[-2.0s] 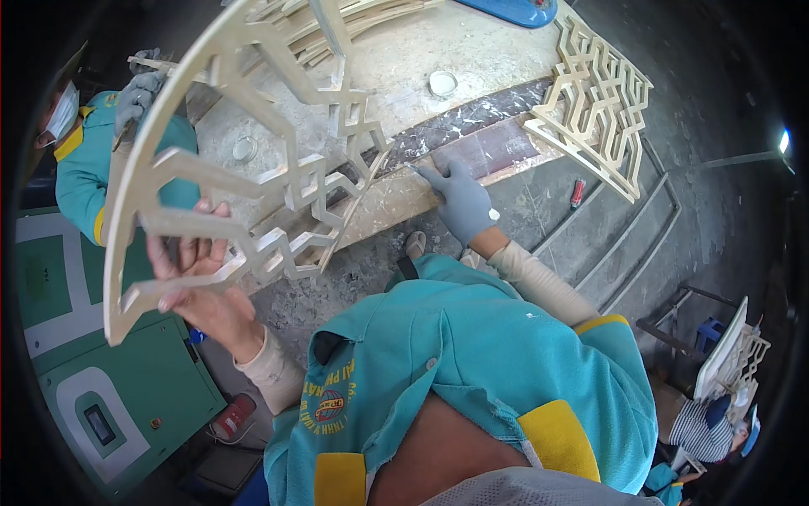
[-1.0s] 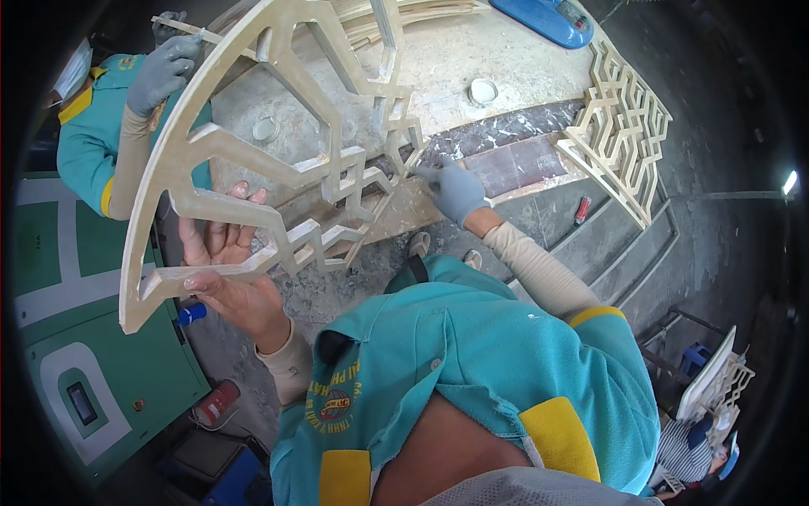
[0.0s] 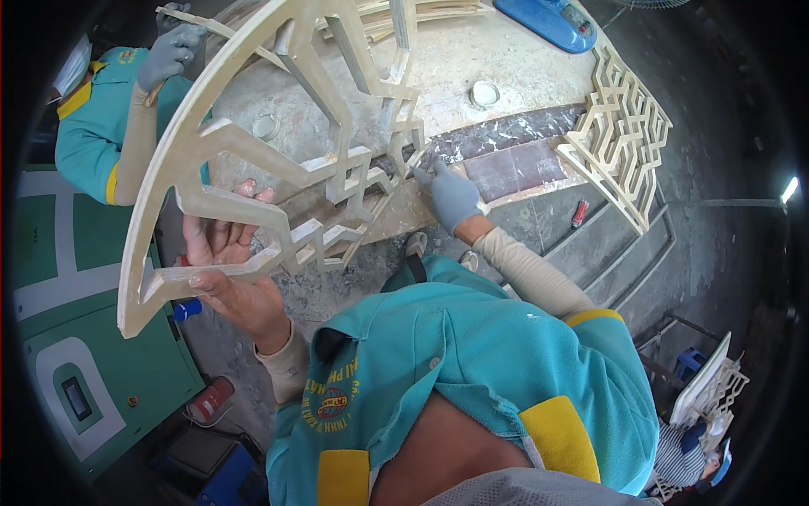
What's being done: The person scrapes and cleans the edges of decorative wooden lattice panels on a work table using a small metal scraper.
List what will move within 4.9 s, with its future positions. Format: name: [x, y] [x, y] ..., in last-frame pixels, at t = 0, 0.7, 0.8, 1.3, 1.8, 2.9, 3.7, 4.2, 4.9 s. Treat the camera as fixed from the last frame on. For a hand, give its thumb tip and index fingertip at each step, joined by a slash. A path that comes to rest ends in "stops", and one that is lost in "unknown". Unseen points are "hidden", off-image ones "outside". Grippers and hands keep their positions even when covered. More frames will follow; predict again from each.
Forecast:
wooden lattice panel: [340, 162] [350, 129] [349, 129] [342, 129] [321, 127] stops
small metal scraper with white handle: [447, 187] [498, 94] [497, 95] [497, 104] [446, 145] [453, 168] [442, 168] [454, 159] [445, 152]
left hand: [188, 282]/[193, 187] [200, 249]/[198, 166] [198, 249]/[200, 167] [183, 239]/[189, 161] [163, 210]/[177, 144] [166, 208]/[176, 149] [169, 216]/[184, 150] stops
right hand: [437, 187]/[423, 169] [501, 95]/[502, 93] [498, 97]/[500, 94] [497, 112]/[496, 108] [447, 151]/[419, 145] [439, 171]/[418, 157] [437, 172]/[416, 156] [441, 165]/[422, 143] [435, 162]/[418, 145]

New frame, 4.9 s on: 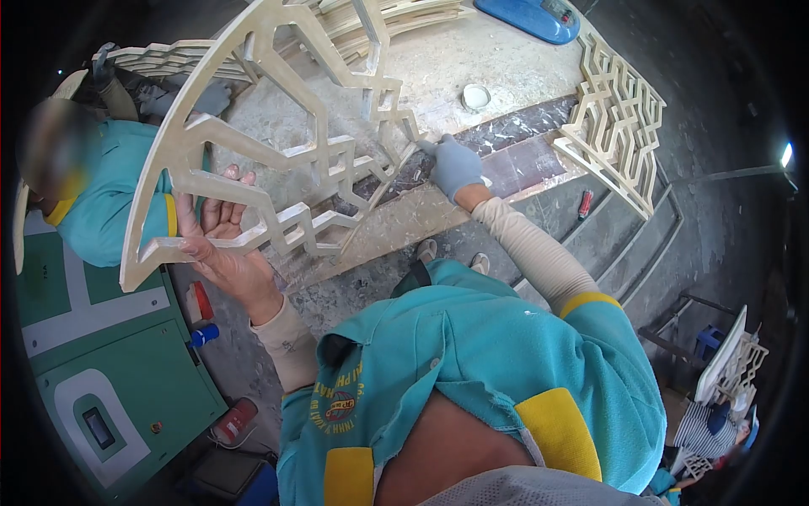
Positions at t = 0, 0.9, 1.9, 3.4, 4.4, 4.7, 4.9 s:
wooden lattice panel: [321, 149] [334, 144] [387, 127] [387, 120] [396, 119] stops
small metal scraper with white handle: [442, 158] [468, 189] [461, 194] [464, 188] [462, 204] [467, 193] [461, 200]
left hand: [178, 244]/[187, 183] [180, 232]/[192, 162] [279, 201]/[275, 140] [279, 189]/[269, 124] [290, 196]/[275, 124] stops
right hand: [434, 170]/[416, 154] [464, 193]/[443, 180] [449, 194]/[428, 177] [452, 198]/[428, 180] [452, 208]/[427, 194] [451, 198]/[430, 185] [448, 198]/[430, 185]

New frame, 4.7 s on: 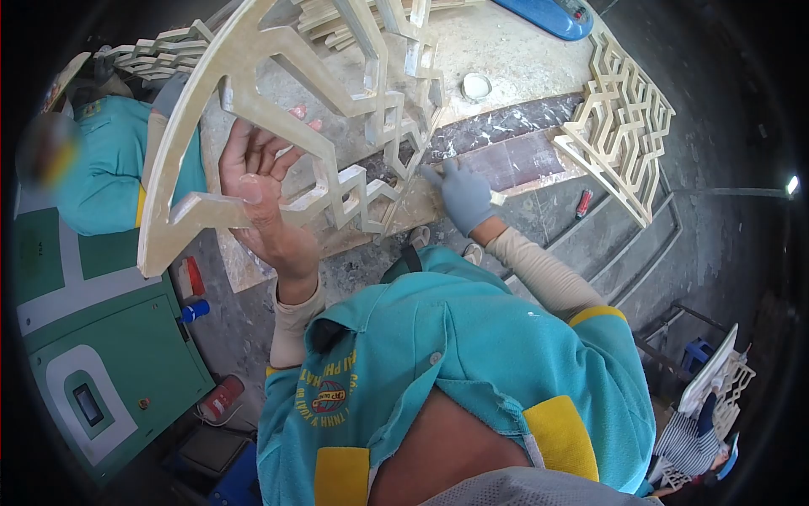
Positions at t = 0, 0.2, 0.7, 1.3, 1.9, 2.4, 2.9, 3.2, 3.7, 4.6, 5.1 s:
wooden lattice panel: [374, 104] [373, 104] [371, 98] [371, 99] [331, 116] [320, 129] [322, 123] [327, 121] [334, 123] [323, 118] [323, 122]
small metal scraper with white handle: [459, 185] [453, 192] [508, 111] [493, 91] [440, 194] [429, 193] [424, 212] [428, 212] [420, 222] [424, 222] [428, 215]
left hand: [251, 188]/[249, 108] [252, 186]/[250, 109] [243, 177]/[245, 100] [240, 180]/[247, 109] [228, 170]/[240, 107] [223, 172]/[236, 106] [220, 172]/[233, 109] [223, 174]/[237, 108] [231, 177]/[242, 110] [209, 170]/[228, 109] [221, 174]/[234, 111]
right hand: [442, 188]/[421, 174] [439, 188]/[421, 173] [497, 124]/[488, 110] [491, 96]/[495, 93] [442, 198]/[418, 193] [425, 200]/[400, 196] [414, 219]/[389, 208] [418, 223]/[391, 207] [413, 226]/[387, 211] [404, 223]/[395, 213] [414, 220]/[396, 202]

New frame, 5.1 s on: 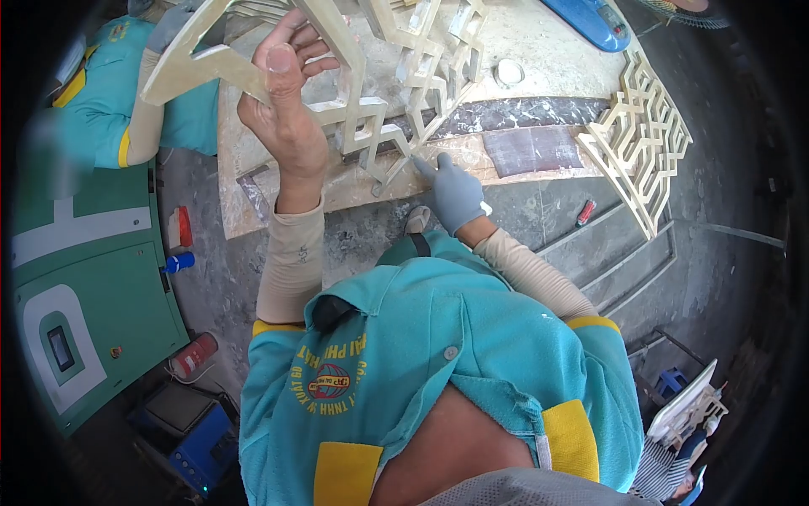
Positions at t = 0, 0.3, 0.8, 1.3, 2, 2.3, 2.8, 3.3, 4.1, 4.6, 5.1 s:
wooden lattice panel: [394, 40] [399, 43] [398, 40] [406, 39] [421, 42] [425, 39] [431, 37] [431, 33] [451, 43] stops
small metal scraper with white handle: [447, 182] [426, 197] [447, 191] [457, 175] [441, 162] [446, 161] [476, 141] [487, 124] [477, 99] [519, 98] [563, 56]
left hand: [277, 57]/[296, 15] [280, 56]/[298, 14] [284, 53]/[305, 14] [294, 56]/[310, 17] [299, 56]/[313, 17] [294, 53]/[311, 15] [288, 51]/[305, 15] [282, 56]/[299, 17] [331, 74]/[329, 23] [354, 83]/[345, 27] [359, 89]/[351, 31]
right hand: [433, 185]/[417, 163] [422, 197]/[407, 176] [436, 193]/[415, 176] [444, 175]/[424, 149] [433, 167]/[422, 152] [441, 167]/[428, 151] [468, 153]/[460, 138] [477, 130]/[470, 116] [480, 107]/[461, 91] [513, 114]/[497, 88] [559, 53]/[534, 9]

